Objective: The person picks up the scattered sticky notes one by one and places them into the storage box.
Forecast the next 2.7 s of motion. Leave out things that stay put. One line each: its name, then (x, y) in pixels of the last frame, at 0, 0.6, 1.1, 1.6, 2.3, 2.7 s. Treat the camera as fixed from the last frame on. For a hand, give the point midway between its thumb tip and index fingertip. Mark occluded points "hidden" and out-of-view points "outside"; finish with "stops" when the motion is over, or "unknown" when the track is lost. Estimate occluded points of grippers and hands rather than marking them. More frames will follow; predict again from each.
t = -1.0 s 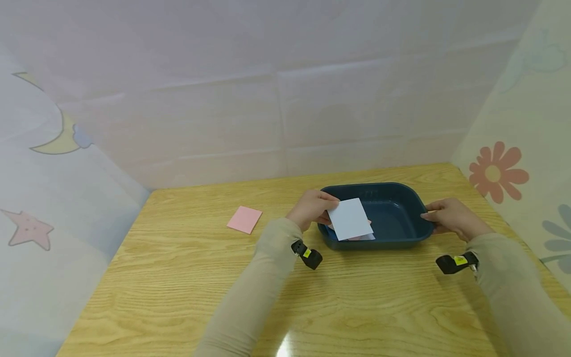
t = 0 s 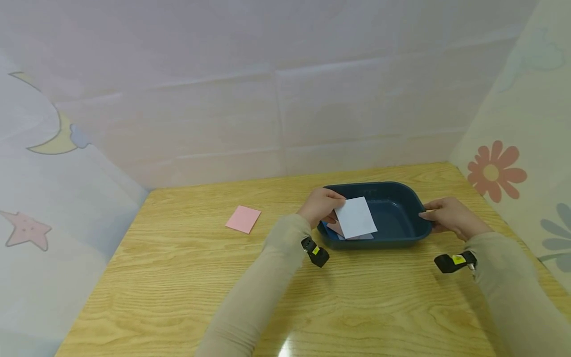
bluish-white sticky note pad: (355, 217) (359, 217) (360, 215) (363, 217) (365, 221) (366, 225)
left hand: (353, 202) (358, 201) (361, 200) (365, 202) (369, 208) (357, 201)

